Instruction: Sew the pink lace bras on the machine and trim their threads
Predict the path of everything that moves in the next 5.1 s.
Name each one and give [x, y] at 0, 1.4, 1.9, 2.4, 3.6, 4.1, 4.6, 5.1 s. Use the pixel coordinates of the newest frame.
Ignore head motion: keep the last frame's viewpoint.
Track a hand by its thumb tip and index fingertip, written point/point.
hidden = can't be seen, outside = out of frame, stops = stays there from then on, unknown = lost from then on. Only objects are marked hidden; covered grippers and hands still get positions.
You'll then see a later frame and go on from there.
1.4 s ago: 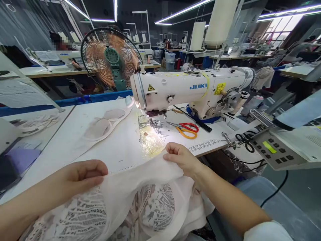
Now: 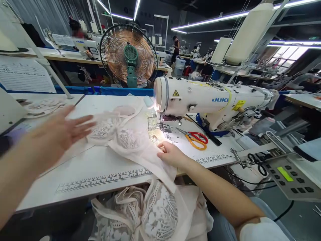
pale pink lace bra: [119, 137] [159, 144] [135, 134] [122, 139] [120, 144] [119, 146] [108, 144] [102, 172]
red and orange scissors: [194, 138] [194, 138] [194, 138] [189, 134] [183, 128] stops
small gray metal blade tool: hidden hidden hidden hidden hidden hidden [140, 170] [143, 149]
right hand: [156, 154]/[157, 151] [210, 181]/[209, 186] [231, 174]/[227, 179] [189, 133]/[191, 130] [202, 136]/[201, 133] [200, 134]/[201, 134] [145, 171]/[146, 174] [144, 150]/[143, 152]

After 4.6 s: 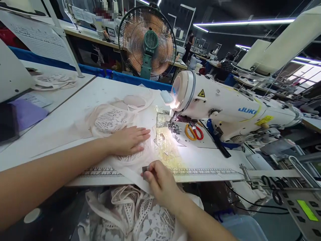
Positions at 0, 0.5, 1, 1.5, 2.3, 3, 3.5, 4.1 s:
pale pink lace bra: [114, 134] [103, 162] [100, 160] [99, 158] [100, 158] [100, 156] [101, 152] [102, 158]
small gray metal blade tool: [145, 170] [151, 146] [131, 137] [133, 139] [138, 142] [147, 147] [162, 153] [145, 146]
left hand: [144, 140]/[150, 137] [138, 165]/[138, 149] [138, 163]/[135, 145] [136, 162]/[135, 145] [137, 164]/[139, 149] [136, 163]/[141, 148] [135, 158]/[140, 146] [139, 172]/[147, 154]
right hand: [150, 172]/[151, 175] [151, 147]/[150, 150] [134, 139]/[134, 142] [137, 141]/[137, 146] [143, 145]/[143, 149] [153, 150]/[152, 155] [167, 156]/[166, 162] [150, 150]/[148, 153]

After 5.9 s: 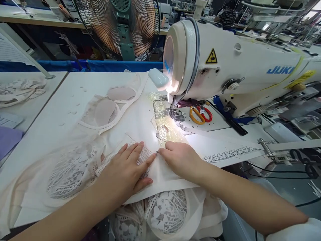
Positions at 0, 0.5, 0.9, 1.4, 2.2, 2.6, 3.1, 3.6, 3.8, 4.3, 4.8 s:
pale pink lace bra: [98, 173] [99, 172] [98, 170] [92, 163] [91, 161] [91, 160] [91, 160] [92, 161] stops
small gray metal blade tool: [158, 152] [157, 152] [179, 152] [177, 154] [161, 151] [155, 148] [151, 147] [165, 151] [159, 150] [179, 149] [167, 151]
left hand: [148, 177]/[153, 156] [147, 174]/[155, 156] [146, 171]/[154, 155] [162, 172]/[161, 155] [164, 174]/[163, 156] [165, 173]/[164, 158] [165, 173]/[162, 158] [163, 173]/[164, 155] [163, 172]/[163, 156] [165, 172]/[164, 157] [176, 180]/[173, 159]
right hand: [166, 156]/[165, 159] [164, 154]/[161, 155] [186, 155]/[186, 161] [181, 156]/[181, 161] [170, 155]/[169, 158] [164, 151]/[164, 155] [160, 153]/[159, 155] [171, 154]/[170, 156] [167, 152]/[166, 156] [186, 152]/[185, 156] [175, 155]/[174, 158]

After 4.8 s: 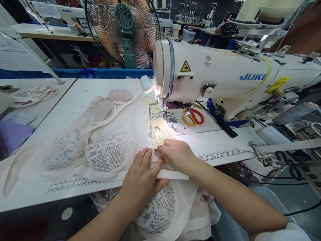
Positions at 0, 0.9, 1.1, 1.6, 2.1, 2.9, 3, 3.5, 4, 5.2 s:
pale pink lace bra: [89, 154] [93, 151] [93, 151] [95, 151] [97, 150] [99, 149] [100, 148] [104, 148] [105, 148] [84, 161]
small gray metal blade tool: [156, 150] [165, 151] [177, 151] [168, 151] [181, 150] [173, 151] [171, 151] [177, 152] [177, 151] [201, 128]
left hand: [163, 177]/[162, 157] [161, 175]/[164, 155] [163, 176]/[165, 155] [178, 181]/[173, 158] [174, 176]/[176, 156] [175, 175]/[176, 156] [176, 175]/[176, 157] [175, 172]/[177, 156] [175, 172]/[177, 155] [163, 182]/[173, 173]
right hand: [164, 153]/[164, 156] [173, 154]/[172, 157] [184, 154]/[184, 158] [173, 153]/[175, 157] [190, 153]/[189, 157] [181, 154]/[181, 157] [178, 154]/[178, 157] [184, 152]/[183, 156] [185, 152]/[183, 155] [173, 159]/[174, 163]

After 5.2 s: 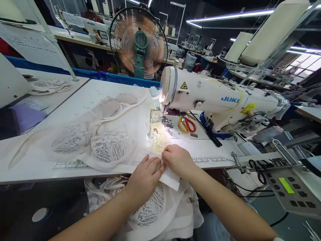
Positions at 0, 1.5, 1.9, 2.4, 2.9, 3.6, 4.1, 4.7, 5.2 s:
pale pink lace bra: [94, 145] [119, 142] stops
red and orange scissors: [186, 124] [186, 124] [186, 124] [186, 124] [186, 124] [186, 124] [198, 131] [185, 172] [188, 148]
left hand: [157, 172]/[165, 167] [151, 166]/[155, 160] [151, 168]/[158, 160] [152, 169]/[158, 160] [149, 168]/[158, 161] [160, 169]/[162, 163] [158, 166]/[162, 167] [157, 168]/[159, 171] [157, 168]/[159, 171]
right hand: [166, 156]/[167, 160] [171, 139]/[171, 141] [162, 147]/[164, 150] [164, 143]/[165, 138] [167, 135]/[168, 129] [196, 130]/[198, 126] [191, 137]/[194, 135] [178, 168]/[184, 184] [173, 153]/[179, 152]

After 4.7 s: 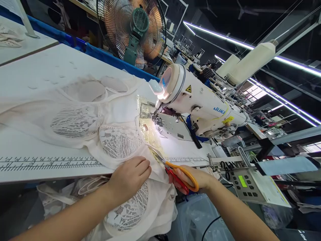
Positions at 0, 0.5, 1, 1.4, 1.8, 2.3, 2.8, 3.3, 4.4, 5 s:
red and orange scissors: [175, 173] [177, 148] [148, 137] [164, 158] [166, 160] [165, 160] [164, 158] [147, 139] [197, 153] [181, 129]
left hand: [148, 169]/[148, 172] [148, 169]/[148, 172] [142, 163]/[143, 152] [141, 164]/[143, 152] [142, 164]/[143, 152] [141, 164]/[143, 152] [142, 164]/[144, 153] [141, 164]/[143, 152] [147, 144]/[144, 147] [138, 137]/[136, 137]
right hand: [174, 170]/[174, 185] [164, 154]/[170, 153] [153, 141]/[151, 141] [161, 165]/[167, 156] [162, 167]/[168, 159] [161, 166]/[169, 163] [162, 165]/[166, 157] [155, 140]/[153, 138] [197, 158]/[199, 158] [164, 145]/[162, 145]

